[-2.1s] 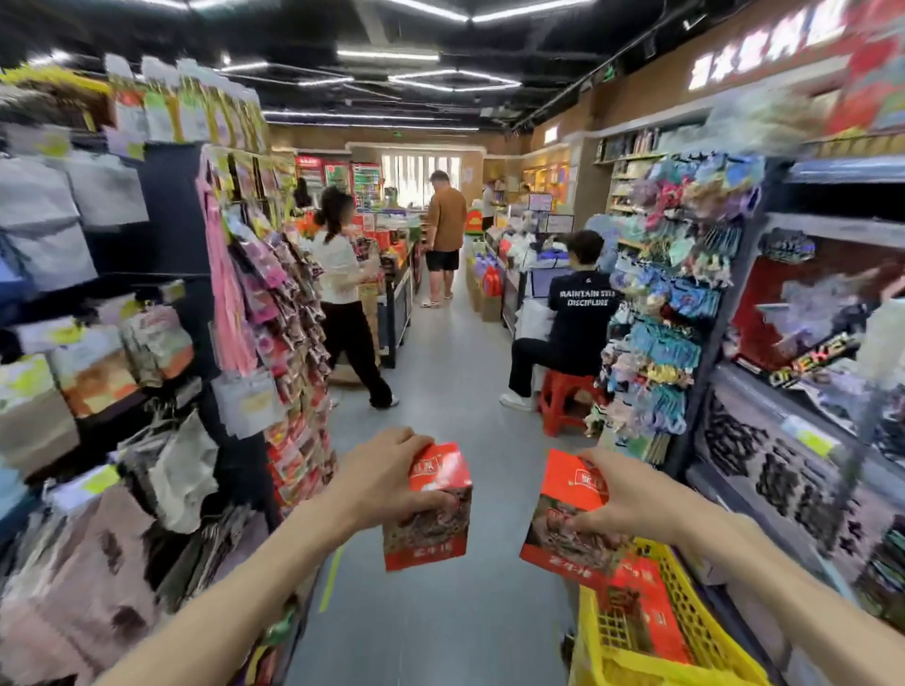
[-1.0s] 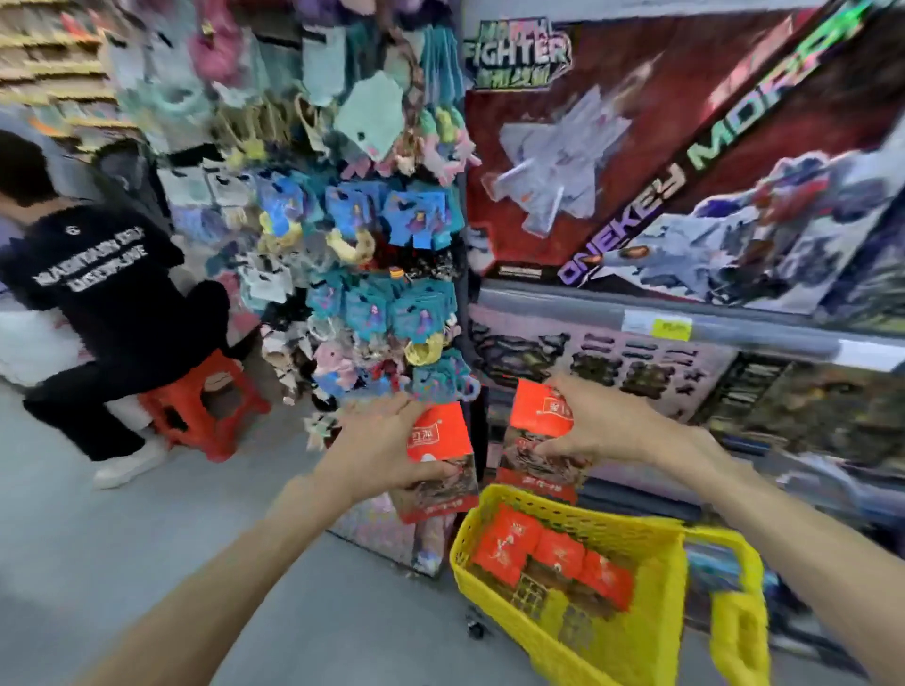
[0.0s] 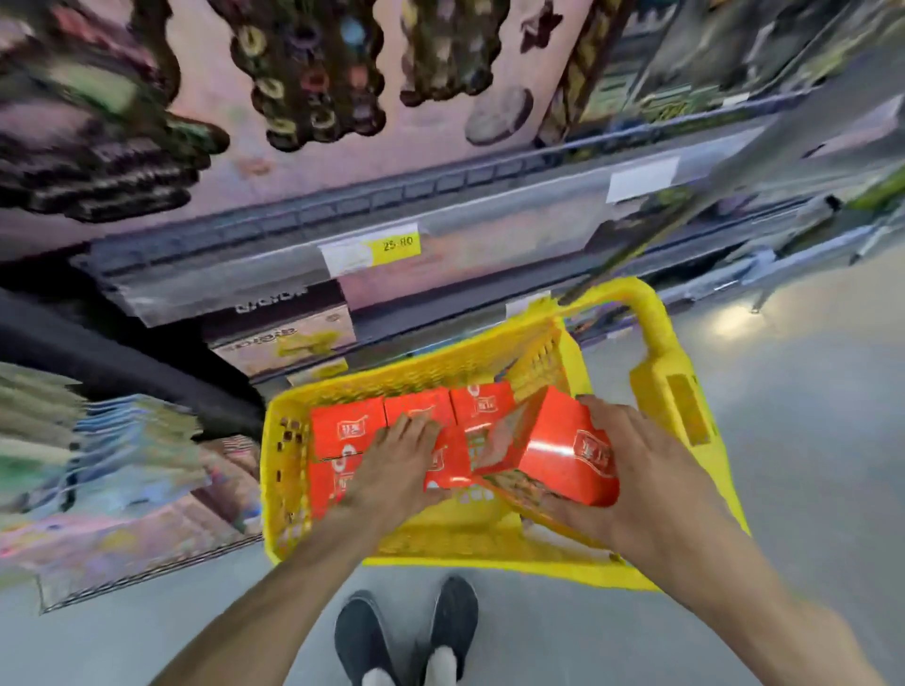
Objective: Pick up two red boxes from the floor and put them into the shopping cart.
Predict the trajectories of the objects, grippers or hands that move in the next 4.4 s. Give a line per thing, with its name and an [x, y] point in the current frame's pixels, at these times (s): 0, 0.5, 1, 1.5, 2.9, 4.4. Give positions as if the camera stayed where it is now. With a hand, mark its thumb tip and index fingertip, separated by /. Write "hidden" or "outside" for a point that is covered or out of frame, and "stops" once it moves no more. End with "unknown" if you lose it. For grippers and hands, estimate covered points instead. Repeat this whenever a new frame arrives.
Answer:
red box: [444, 461] [433, 465] [428, 469] [437, 475] hidden hidden
red box: [549, 450] [496, 450] [470, 459] [488, 465] hidden hidden
left hand: [459, 493]/[438, 423] [428, 501]/[417, 441] [420, 502]/[409, 442] [426, 488]/[430, 429] unknown
right hand: [538, 504]/[575, 410] [503, 495]/[510, 422] [493, 481]/[476, 432] [509, 488]/[504, 428] unknown

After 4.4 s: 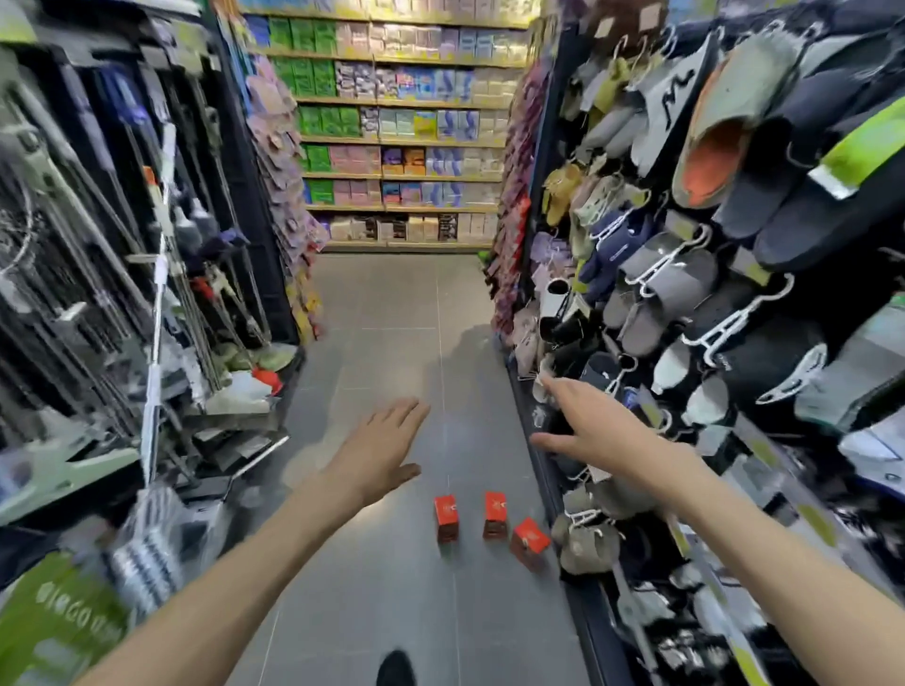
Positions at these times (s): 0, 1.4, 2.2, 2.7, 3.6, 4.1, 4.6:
red box: [447, 519] [445, 514] [422, 521] [402, 462] [280, 300] [6, 638] hidden
red box: [495, 515] [495, 515] [494, 513] [464, 452] [353, 252] [145, 386] hidden
left hand: [420, 465]/[423, 401] [443, 513]/[456, 506] [422, 519]/[418, 503] [405, 462]/[397, 445] [289, 285]/[253, 264] [46, 566]/outside unknown
right hand: [530, 435]/[541, 365] [483, 505]/[494, 485] [481, 512]/[505, 501] [461, 450]/[468, 439] [360, 241]/[341, 224] [162, 366]/[85, 340] unknown

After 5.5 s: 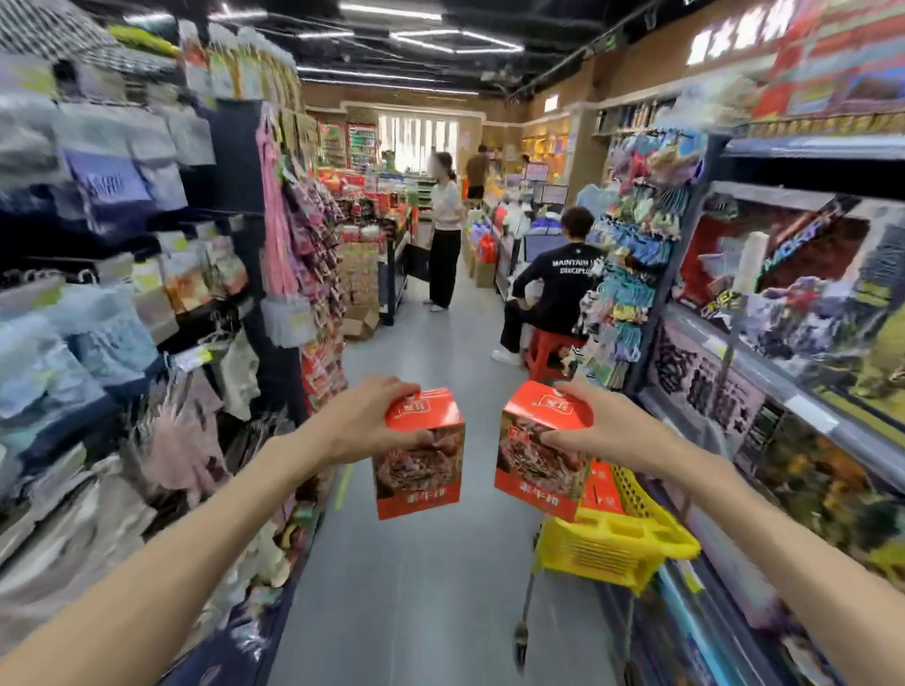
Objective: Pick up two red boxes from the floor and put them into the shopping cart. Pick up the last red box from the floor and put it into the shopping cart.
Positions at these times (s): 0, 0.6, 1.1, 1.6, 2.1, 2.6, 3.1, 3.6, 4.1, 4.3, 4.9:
red box: [420, 453] [475, 309] [545, 291] [608, 339] [617, 416] [623, 473] [623, 466] [624, 472] [622, 464] [620, 441] hidden
red box: [543, 448] [535, 315] [584, 295] [628, 335] [623, 410] [620, 440] [631, 466] [631, 488] [629, 484] [628, 454] hidden
left hand: [436, 435]/[420, 384] [481, 296]/[481, 280] [550, 285]/[560, 272] [605, 339]/[633, 338] [607, 410]/[635, 425] [610, 473]/[637, 478] [610, 466]/[639, 471] [611, 472]/[641, 475] [609, 465]/[639, 469] [618, 444]/[648, 451] [621, 391]/[664, 404]
right hand: [541, 437]/[555, 385] [529, 299]/[545, 283] [580, 283]/[599, 274] [626, 338]/[656, 338] [612, 410]/[647, 434] [606, 440]/[636, 461] [617, 474]/[651, 479] [616, 494]/[647, 500] [613, 493]/[648, 497] [620, 468]/[651, 480] [594, 407]/[630, 421]

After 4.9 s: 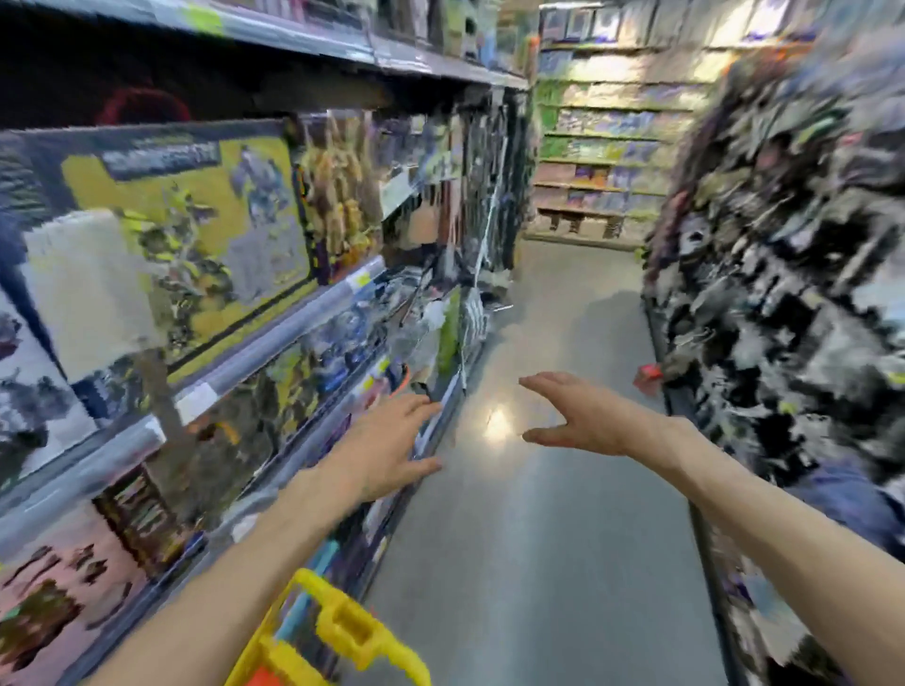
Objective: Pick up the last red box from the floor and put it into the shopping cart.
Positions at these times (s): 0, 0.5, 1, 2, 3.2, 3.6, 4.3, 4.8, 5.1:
red box: [649, 379] [649, 379] [649, 379] [649, 379] [644, 376] [647, 385] [630, 251] [609, 189] [583, 181]
left hand: [448, 460]/[437, 403] [602, 324]/[586, 295] [601, 253]/[594, 238] [631, 213]/[626, 208] [608, 340]/[606, 338] [598, 347]/[595, 346] [597, 238]/[591, 234] [589, 187]/[578, 180] [574, 187]/[557, 182]
right hand: [526, 433]/[523, 377] [690, 327]/[698, 292] [659, 253]/[670, 231] [664, 212]/[672, 199] [633, 356]/[643, 357] [636, 366]/[647, 364] [630, 238]/[633, 233] [614, 181]/[612, 175] [592, 177]/[580, 169]

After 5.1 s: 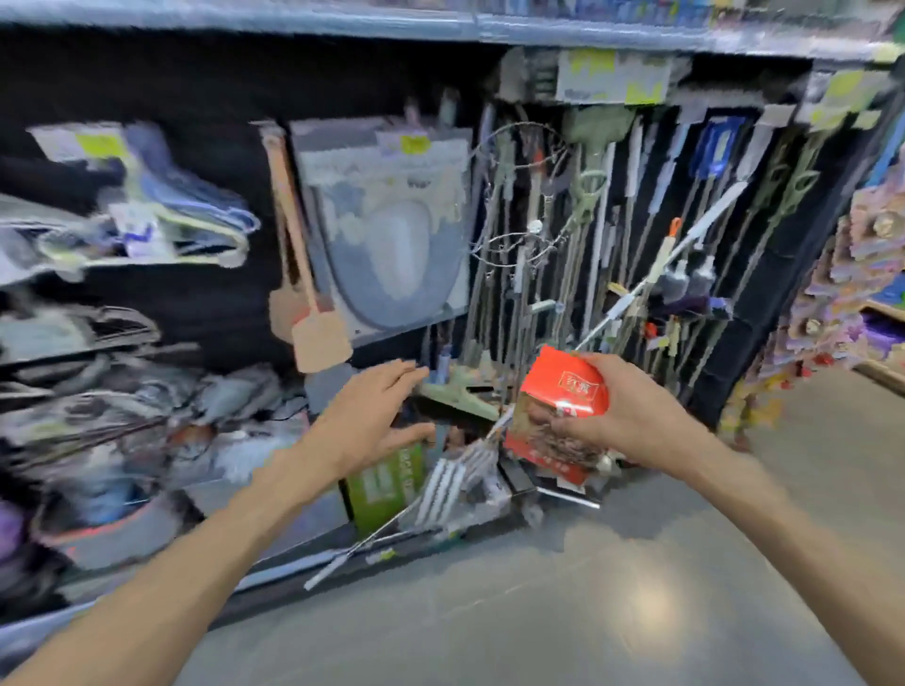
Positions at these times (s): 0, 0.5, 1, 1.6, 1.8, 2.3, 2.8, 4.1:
red box: [557, 413] outside outside hidden hidden hidden outside outside
left hand: [436, 424]/[423, 372] outside unknown
right hand: [545, 428]/[569, 364] outside unknown

